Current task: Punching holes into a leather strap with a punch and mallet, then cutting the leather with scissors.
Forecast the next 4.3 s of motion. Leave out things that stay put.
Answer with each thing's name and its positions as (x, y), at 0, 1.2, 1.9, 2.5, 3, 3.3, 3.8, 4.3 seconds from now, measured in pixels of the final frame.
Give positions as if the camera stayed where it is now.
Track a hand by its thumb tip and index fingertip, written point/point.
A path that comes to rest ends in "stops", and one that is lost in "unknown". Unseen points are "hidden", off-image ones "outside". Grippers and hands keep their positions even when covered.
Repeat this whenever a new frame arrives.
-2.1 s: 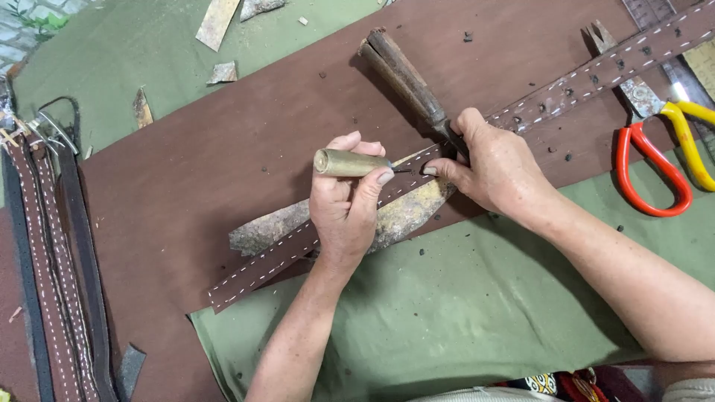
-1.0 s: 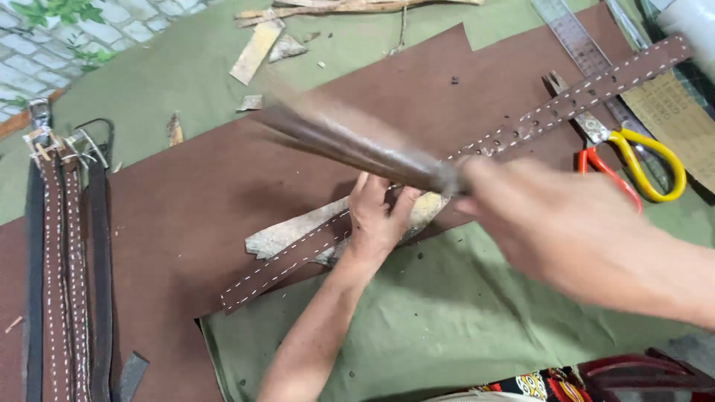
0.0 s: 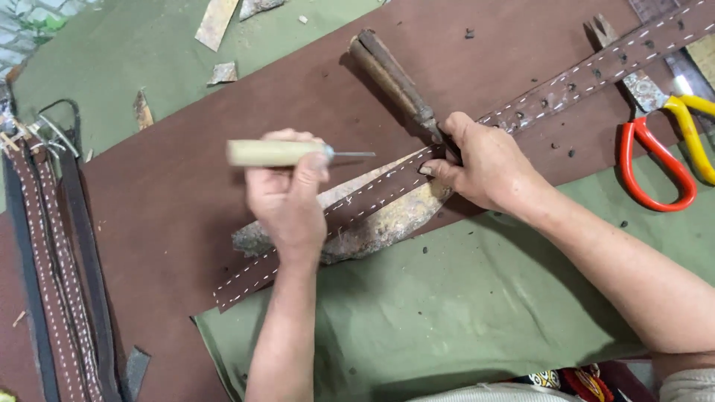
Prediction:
small wooden-handled punch: (293, 154) (359, 166) (365, 167) (368, 170) (368, 170) (374, 170) (385, 182) (387, 160)
large wooden-handled chisel used as mallet: (418, 112) (417, 111) (417, 112) (417, 112) (417, 112) (413, 114) (394, 149) (423, 76)
left hand: (324, 147)/(293, 136) (403, 174)/(368, 150) (405, 177)/(372, 162) (411, 179)/(381, 168) (408, 177)/(376, 161) (404, 171)/(380, 161) (423, 174)/(398, 164) (417, 172)/(395, 154)
right hand: (434, 170)/(446, 141) (436, 169)/(441, 139) (436, 170)/(442, 138) (437, 170)/(444, 140) (435, 170)/(442, 139) (431, 171)/(442, 145) (496, 202)/(452, 165) (476, 140)/(461, 119)

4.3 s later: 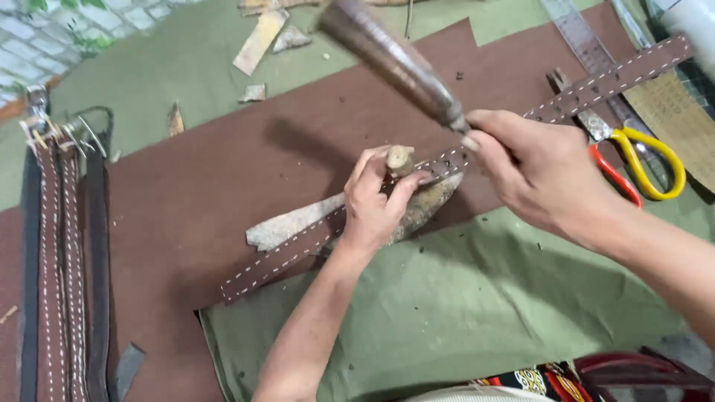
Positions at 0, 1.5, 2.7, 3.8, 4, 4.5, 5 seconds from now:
small wooden-handled punch: (400, 163) (372, 162) (410, 178) (357, 164) (313, 166) (369, 173) (371, 172)
large wooden-handled chisel used as mallet: (433, 95) (427, 126) (441, 150) (430, 128) stops
left hand: (424, 173)/(407, 158) (401, 173)/(386, 162) (433, 183)/(416, 165) (374, 160)/(349, 158) (321, 152)/(308, 161) (385, 172)/(366, 149) (392, 174)/(373, 151)
right hand: (473, 142)/(461, 129) (433, 182)/(448, 152) (510, 189)/(506, 180) (440, 178)/(455, 152) stops

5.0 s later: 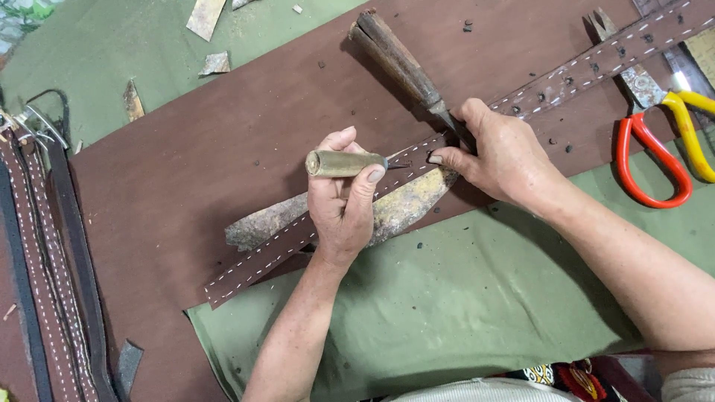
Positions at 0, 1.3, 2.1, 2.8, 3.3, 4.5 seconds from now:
small wooden-handled punch: (351, 164) (397, 166) (393, 173) (376, 193) (373, 190) (477, 241)
large wooden-handled chisel used as mallet: (422, 92) (437, 214) (489, 146) (572, 67) (538, 42) (544, 44)
left hand: (376, 166)/(351, 137) (423, 171)/(413, 161) (421, 181)/(414, 160) (386, 192)/(382, 164) (372, 194)/(372, 161) (401, 176)/(399, 150)
right hand: (442, 157)/(455, 121) (494, 260)/(485, 227) (528, 202)/(524, 172) (584, 123)/(602, 93) (574, 77)/(584, 57) (454, 212)/(442, 205)

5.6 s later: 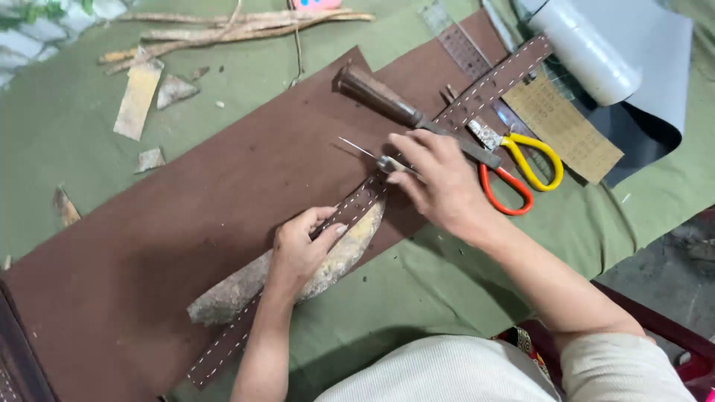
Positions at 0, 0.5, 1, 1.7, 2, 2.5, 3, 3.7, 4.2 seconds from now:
small wooden-handled punch: (391, 165) (409, 156) (409, 156) (331, 141) (271, 159) (278, 163) stops
large wooden-handled chisel used as mallet: (416, 118) (414, 114) (360, 108) (350, 124) stops
brown stitched leather strap with holes: (374, 188) (374, 188) (374, 188) (374, 188) (374, 188) (368, 184) (371, 182) (365, 180) (358, 165)
red and yellow handled scissors: (497, 147) (497, 147) (497, 147) (497, 147) (497, 147) (485, 151) (488, 270) (390, 280) (379, 258)
left hand: (338, 227)/(336, 209) (338, 226)/(337, 208) (338, 224)/(336, 205) (337, 223)/(334, 205) (338, 225)/(332, 210) (333, 227)/(335, 202) (338, 225)/(335, 205) (335, 220)/(332, 200) (327, 205)/(326, 186)
right hand: (392, 173)/(393, 138) (460, 154)/(466, 129) (415, 116)/(410, 106) (335, 171)/(333, 138) (280, 178)/(281, 142) (500, 184)/(496, 141) (519, 271)/(484, 262) (430, 255)/(401, 276) (413, 237)/(389, 258)

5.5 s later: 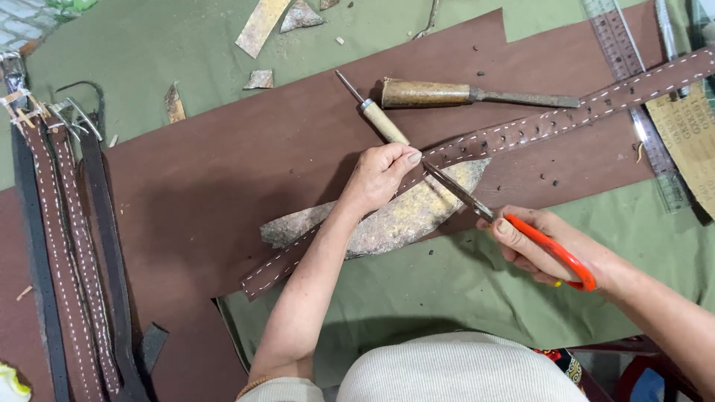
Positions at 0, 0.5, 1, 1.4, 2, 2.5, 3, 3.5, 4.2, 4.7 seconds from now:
brown stitched leather strap with holes: (469, 145) (470, 136) (466, 131) (467, 143) (473, 144) (473, 144) (473, 144) (473, 144) (480, 149) (481, 148)
red and yellow handled scissors: (497, 223) (487, 221) (487, 224) (485, 233) (481, 238) (471, 240) (470, 246) (482, 252) (498, 248) (492, 248)
left hand: (416, 156)/(418, 168) (410, 152)/(414, 162) (419, 168)/(422, 152) (416, 179)/(420, 163) (431, 220)/(433, 222) (438, 209)/(474, 192) (437, 217)/(464, 222) (441, 224)/(465, 216) (409, 164)/(425, 181) (409, 163)/(418, 177)
right hand: (490, 222)/(503, 250) (474, 214)/(481, 244) (486, 223)/(478, 247) (472, 249)/(482, 234) (460, 249)/(462, 253) (467, 236)/(474, 277) (460, 251)/(480, 289) (463, 259)/(465, 273) (486, 252)/(469, 252) (484, 257)/(466, 265)

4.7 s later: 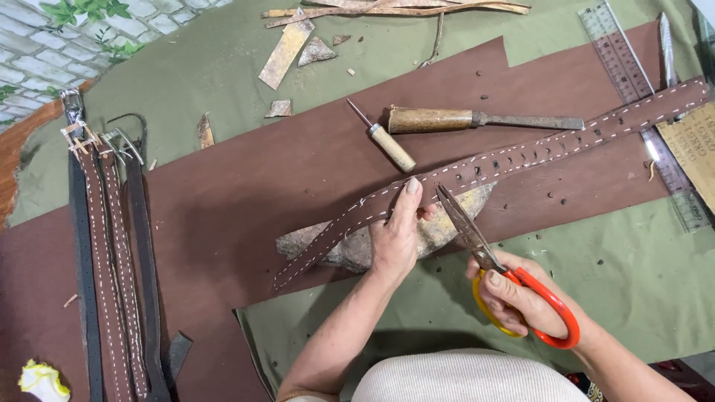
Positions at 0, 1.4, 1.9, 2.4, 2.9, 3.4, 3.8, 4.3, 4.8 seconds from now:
brown stitched leather strap with holes: (480, 169) (480, 183) (487, 204) (481, 187) (482, 170) (490, 164) (490, 164) (490, 164) (481, 180)
red and yellow handled scissors: (494, 266) (493, 274) (499, 270) (492, 279) (489, 280) (485, 273) (476, 278) (481, 278) (484, 283)
left hand: (413, 183)/(422, 197) (410, 230)/(420, 207) (432, 209)/(425, 202) (423, 206)/(428, 226) (422, 213)/(431, 212) (439, 225)/(477, 221) (436, 236)/(459, 243) (443, 232)/(479, 236) (410, 208)/(420, 225)
right hand: (486, 274)/(471, 282) (474, 278)/(479, 258) (479, 276)/(481, 253) (479, 291)/(470, 287) (466, 286)/(476, 273) (470, 283)/(465, 291) (462, 287)/(484, 314) (464, 288)/(465, 297) (471, 293)/(463, 289)

